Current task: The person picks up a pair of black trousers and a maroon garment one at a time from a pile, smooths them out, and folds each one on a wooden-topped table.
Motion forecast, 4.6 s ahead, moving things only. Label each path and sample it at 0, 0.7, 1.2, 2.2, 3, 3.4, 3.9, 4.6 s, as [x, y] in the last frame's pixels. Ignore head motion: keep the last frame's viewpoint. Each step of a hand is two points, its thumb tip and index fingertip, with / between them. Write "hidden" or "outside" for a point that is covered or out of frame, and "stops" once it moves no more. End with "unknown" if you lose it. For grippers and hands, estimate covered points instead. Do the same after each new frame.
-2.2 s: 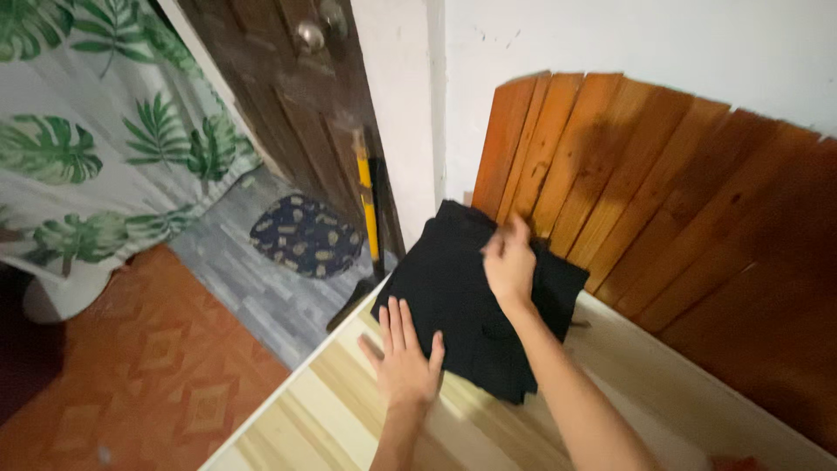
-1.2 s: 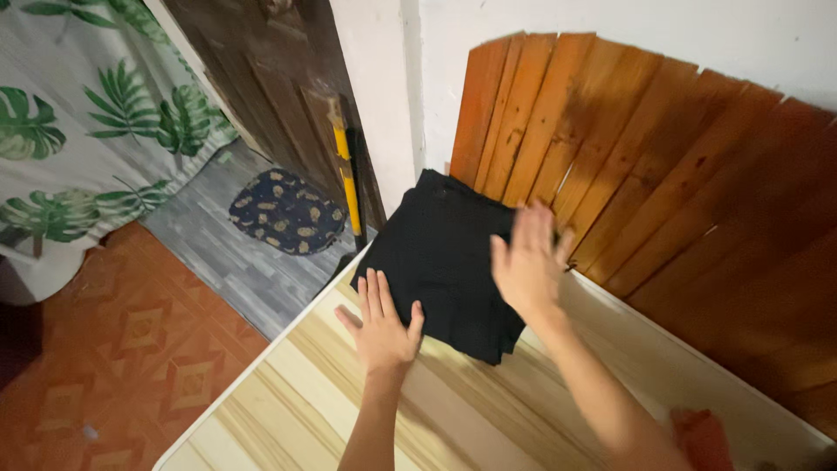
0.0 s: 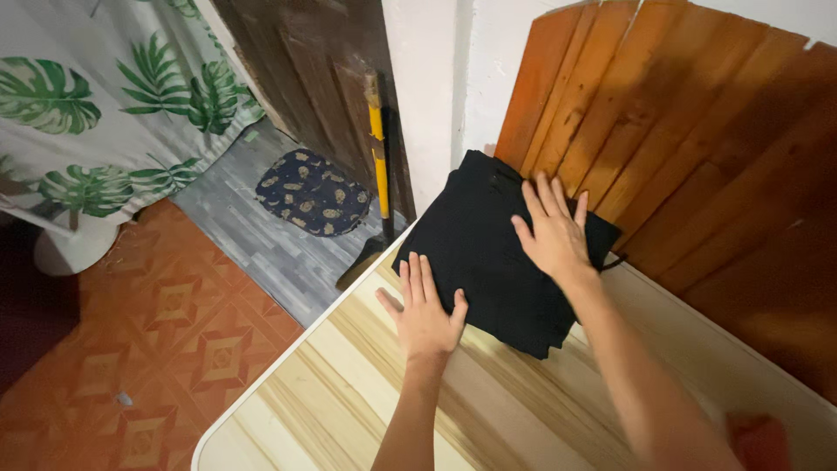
orange garment: [758, 444] [758, 444] [758, 444] outside outside outside outside outside
left hand: [459, 291]/[419, 259] [449, 297]/[415, 263] [453, 419]/[445, 380] outside outside outside outside/[668, 454] outside
right hand: [511, 221]/[511, 197] [500, 328]/[549, 305] outside/[623, 464] outside outside outside outside outside

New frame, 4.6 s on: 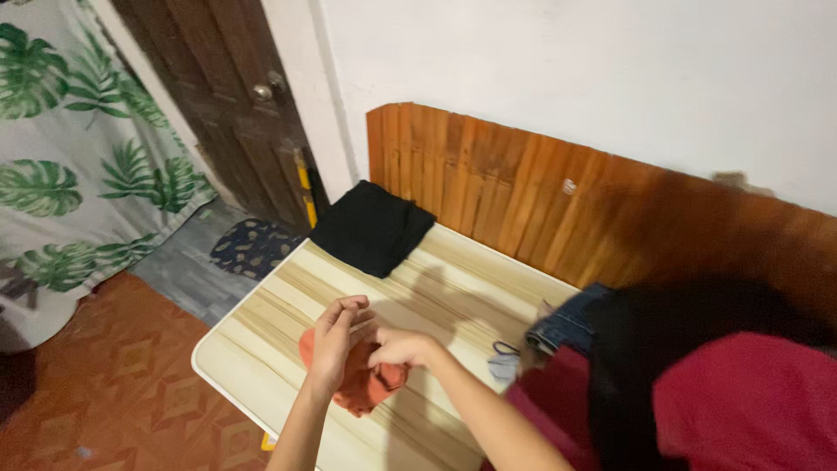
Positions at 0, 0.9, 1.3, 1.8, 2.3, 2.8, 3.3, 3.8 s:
orange garment: [364, 373] [653, 271] [654, 288] [693, 305] stops
maroon trousers: [552, 399] [552, 399] [552, 399] [547, 460] [557, 465] [387, 290] [379, 369] [400, 396]
left hand: [351, 305]/[363, 302] [519, 331]/[530, 333] [548, 374]/[531, 358] [544, 418]/[484, 379] [552, 404]/[554, 394] [396, 242]/[394, 228] [402, 441]/[426, 431] [389, 374]/[375, 350]
right hand: [371, 365]/[358, 352] [788, 311]/outside [742, 387]/[762, 356] [631, 460]/[619, 433] [621, 435]/[615, 415] [549, 323]/[516, 308] [472, 350]/[460, 368] [465, 410]/[475, 399]

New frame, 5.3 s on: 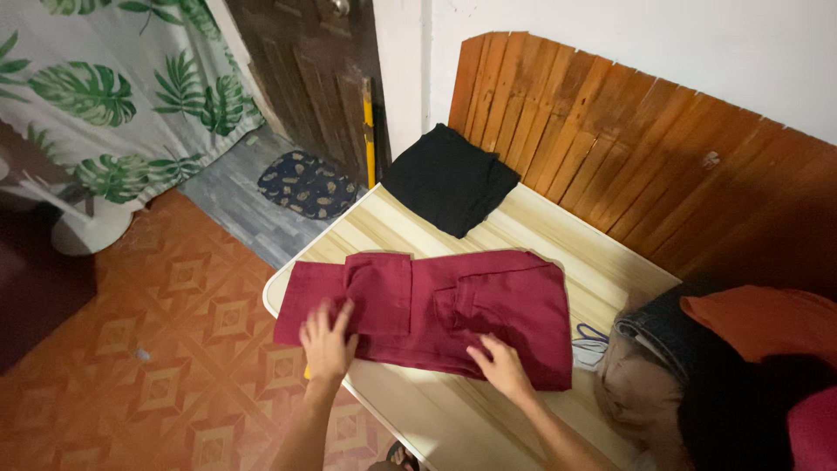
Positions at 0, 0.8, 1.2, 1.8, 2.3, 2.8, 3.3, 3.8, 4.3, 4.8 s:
maroon trousers: [434, 311] [473, 318] [482, 318] [479, 313] [490, 313] [454, 302] [462, 313] [506, 324] [511, 322] [517, 322]
left hand: [350, 342]/[339, 298] [321, 329]/[300, 297] [319, 335]/[327, 309] [273, 293]/[259, 302] [290, 307]/[290, 309] [242, 306]/[240, 311] [254, 286]/[242, 275] [439, 298]/[444, 279] [511, 344]/[519, 319] [448, 350]/[452, 323]
right hand: [469, 350]/[477, 336] [667, 329]/[665, 324] [667, 342]/[699, 361] [481, 307]/[483, 290] [398, 330]/[394, 319] [416, 354]/[423, 324] [432, 365]/[439, 337] [481, 382]/[483, 360] [583, 390]/[593, 375] [626, 361]/[672, 380]

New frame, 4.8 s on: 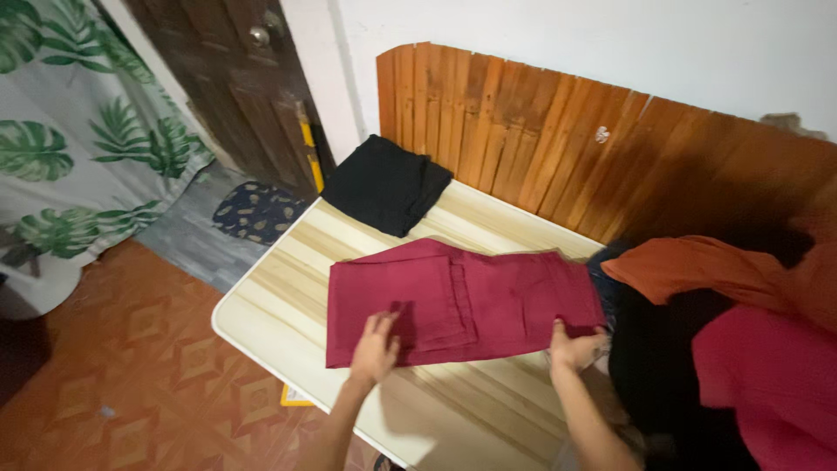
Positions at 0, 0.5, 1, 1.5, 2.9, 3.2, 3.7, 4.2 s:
maroon trousers: [458, 304] [447, 304] [379, 302] [390, 301] [352, 301] [303, 294] [327, 253] [358, 233]
left hand: [394, 339]/[395, 313] [317, 353]/[313, 336] [305, 341]/[310, 340] [332, 312]/[316, 308] [295, 275]/[302, 257] [289, 238]/[306, 228] [312, 193]/[322, 189] [328, 189]/[331, 181]
right hand: [558, 319]/[599, 327] [569, 300]/[588, 308] [392, 264]/[402, 267] [400, 341]/[395, 333] [400, 339]/[421, 324] [376, 318]/[402, 290] [323, 292]/[352, 254] [360, 224]/[364, 216]

